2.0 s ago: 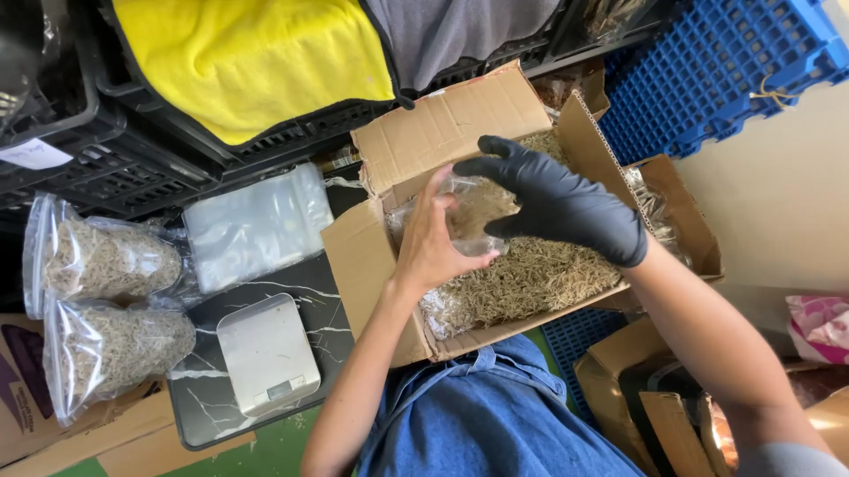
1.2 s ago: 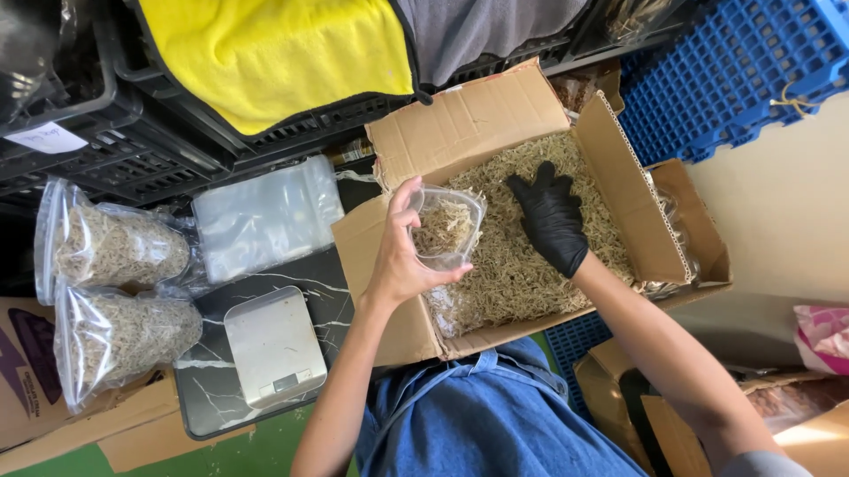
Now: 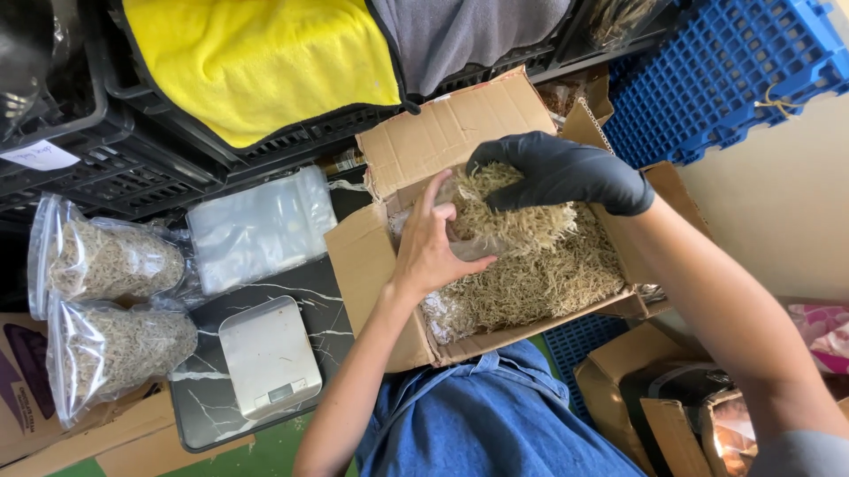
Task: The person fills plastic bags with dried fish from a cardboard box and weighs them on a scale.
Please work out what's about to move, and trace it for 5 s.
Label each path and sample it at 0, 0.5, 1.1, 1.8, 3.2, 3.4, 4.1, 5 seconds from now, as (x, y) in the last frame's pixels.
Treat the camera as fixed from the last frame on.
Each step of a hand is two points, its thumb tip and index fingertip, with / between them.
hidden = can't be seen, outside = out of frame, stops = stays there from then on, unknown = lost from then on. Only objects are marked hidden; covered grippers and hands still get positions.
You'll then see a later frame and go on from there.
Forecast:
clear plastic zip bag of dried fish: (470, 228) (478, 230) (478, 228) (458, 235) (441, 262) (440, 254) (436, 235) (432, 232)
left hand: (500, 262)/(457, 220) (502, 256)/(467, 218) (499, 257)/(467, 217) (483, 262)/(447, 230) (441, 257)/(432, 256) (431, 246)/(424, 244) (418, 234)/(415, 225) (412, 236)/(413, 225)
right hand: (485, 215)/(464, 174) (464, 203)/(458, 153) (489, 255)/(482, 201) (459, 238)/(462, 239) (463, 269)/(458, 256) (465, 264)/(456, 252) (481, 178)/(458, 167) (462, 127)/(455, 104)

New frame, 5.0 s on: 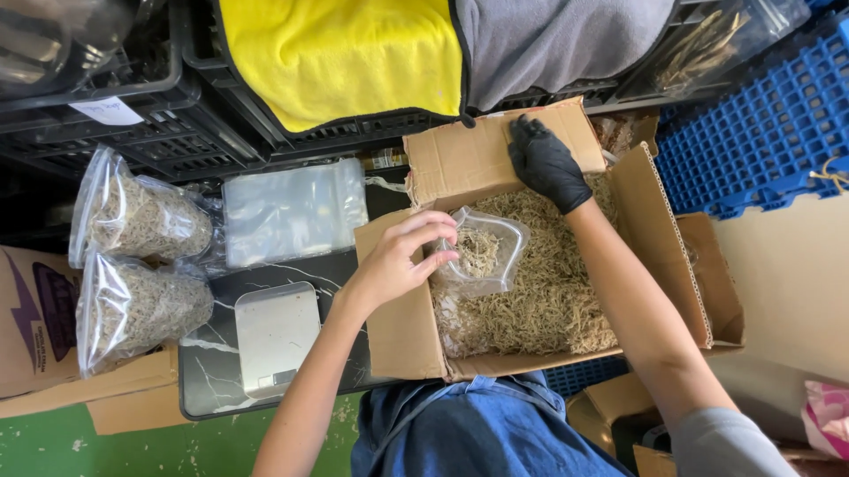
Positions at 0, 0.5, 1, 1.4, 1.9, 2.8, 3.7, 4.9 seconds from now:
clear plastic zip bag of dried fish: (478, 253) (479, 256) (480, 260) (493, 266) (516, 271) (512, 258) (479, 264) (467, 253)
handful of dried fish: hidden hidden (540, 241) (559, 257) (534, 234) hidden hidden hidden
left hand: (457, 253)/(459, 243) (449, 269)/(461, 255) (454, 268)/(457, 266) (477, 266)/(479, 263) (499, 264)/(497, 263) (488, 261)/(489, 259) (461, 251)/(461, 253) (436, 255)/(437, 253)
right hand: (512, 147)/(508, 123) (503, 346)/(518, 270) (528, 260)/(515, 220) (563, 271)/(533, 224) (530, 256)/(504, 194) (577, 231)/(565, 201) (485, 268)/(490, 242) (506, 287)/(496, 247)

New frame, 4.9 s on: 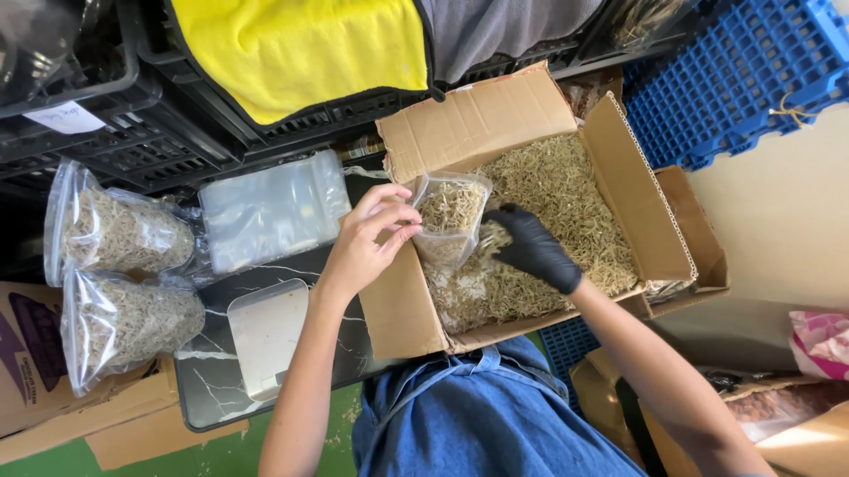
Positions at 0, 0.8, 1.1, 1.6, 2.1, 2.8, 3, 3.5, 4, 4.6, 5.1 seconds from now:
clear plastic zip bag of dried fish: (448, 219) (514, 216) (509, 217) (497, 218) (490, 225) (459, 236) (465, 229) (468, 212) (480, 227) (467, 240) (488, 243)
handful of dried fish: (492, 238) (532, 196) (528, 196) hidden hidden hidden hidden hidden hidden hidden hidden
left hand: (418, 225)/(419, 223) (507, 225)/(501, 224) (501, 223)/(499, 222) (485, 227)/(479, 226) (481, 232)/(475, 233) (462, 239)/(461, 240) (452, 236)/(450, 237) (458, 220)/(457, 213) (478, 253)/(470, 190) (482, 204)/(466, 200) (483, 274)/(466, 217)
right hand: (493, 257)/(478, 219) (542, 225)/(491, 144) (523, 217)/(512, 192) (519, 198)/(523, 188) (503, 225)/(492, 200) (461, 240)/(463, 241) (496, 220)/(466, 223) (454, 240)/(470, 186) (464, 260)/(484, 201) (457, 231)/(472, 209) (567, 217)/(516, 177)

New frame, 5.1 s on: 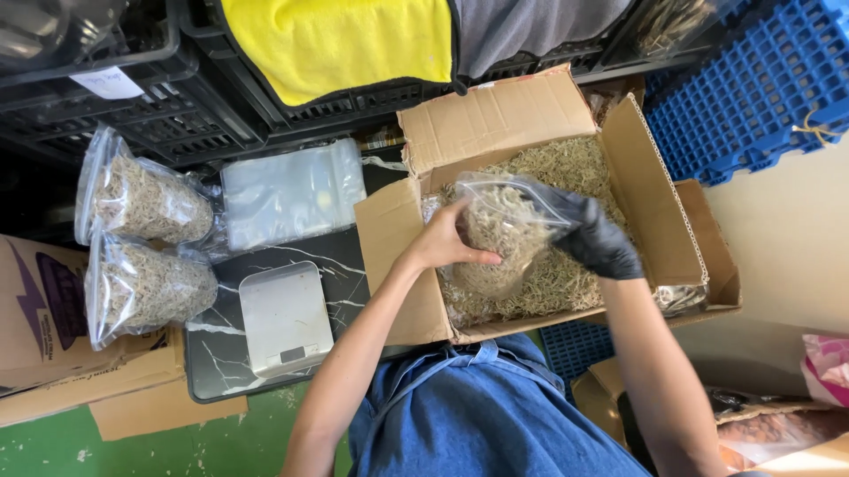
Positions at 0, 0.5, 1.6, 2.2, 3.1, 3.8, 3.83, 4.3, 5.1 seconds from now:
clear plastic zip bag of dried fish: (499, 232) (509, 221) (236, 319) (237, 317) (242, 321) (426, 220) (425, 220) (281, 275) (235, 323)
left hand: (492, 262)/(479, 207) (495, 262)/(478, 209) (266, 352)/(180, 325) (259, 358)/(173, 336) (290, 322)/(220, 298) (421, 269)/(404, 192) (418, 270)/(402, 195) (317, 313)/(255, 261) (250, 383)/(161, 357)
right hand: (580, 205)/(531, 167) (553, 153)/(548, 133) (276, 336)/(219, 273) (241, 264)/(211, 249) (270, 314)/(248, 298) (533, 202)/(521, 176) (529, 214)/(515, 184) (353, 263)/(320, 219) (281, 301)/(241, 271)

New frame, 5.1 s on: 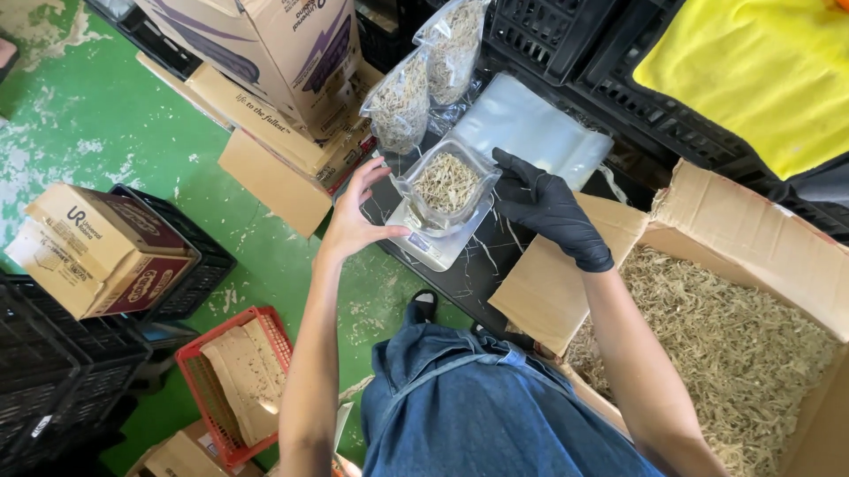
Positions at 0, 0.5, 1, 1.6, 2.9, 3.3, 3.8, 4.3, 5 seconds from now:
clear plastic zip bag of dried fish: (446, 187) (446, 187) (446, 187) (553, 212) (494, 176) (445, 176) (446, 176) (446, 176) (503, 189)
left hand: (413, 235)/(381, 158) (417, 229)/(385, 160) (438, 237)/(406, 162) (559, 234)/(552, 181) (494, 215)/(486, 162) (438, 220)/(415, 141) (410, 218)/(383, 157) (414, 219)/(388, 158) (510, 228)/(498, 153)
right hand: (493, 205)/(492, 158) (504, 209)/(505, 170) (510, 181)/(505, 154) (572, 204)/(568, 188) (525, 199)/(536, 149) (480, 208)/(488, 144) (473, 203)/(482, 157) (514, 144)/(518, 118) (520, 183)/(502, 166)

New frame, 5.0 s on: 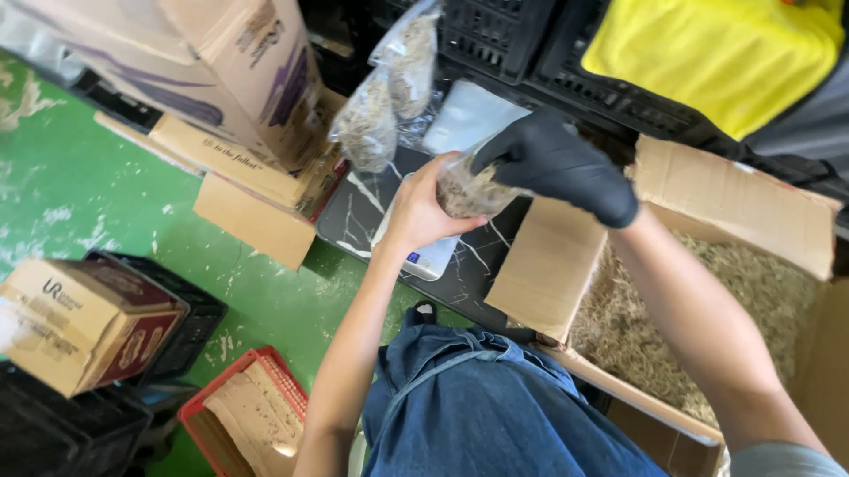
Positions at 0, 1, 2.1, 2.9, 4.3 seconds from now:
clear plastic zip bag of dried fish: (474, 188) (492, 189) (426, 179) (417, 195) (417, 195)
left hand: (487, 225)/(463, 155) (498, 231)/(483, 166) (438, 218)/(404, 185) (404, 235)/(359, 170) (395, 242)/(359, 182)
right hand: (488, 180)/(469, 167) (629, 232)/(638, 193) (426, 221)/(423, 184) (460, 220)/(467, 138) (402, 187)/(402, 165)

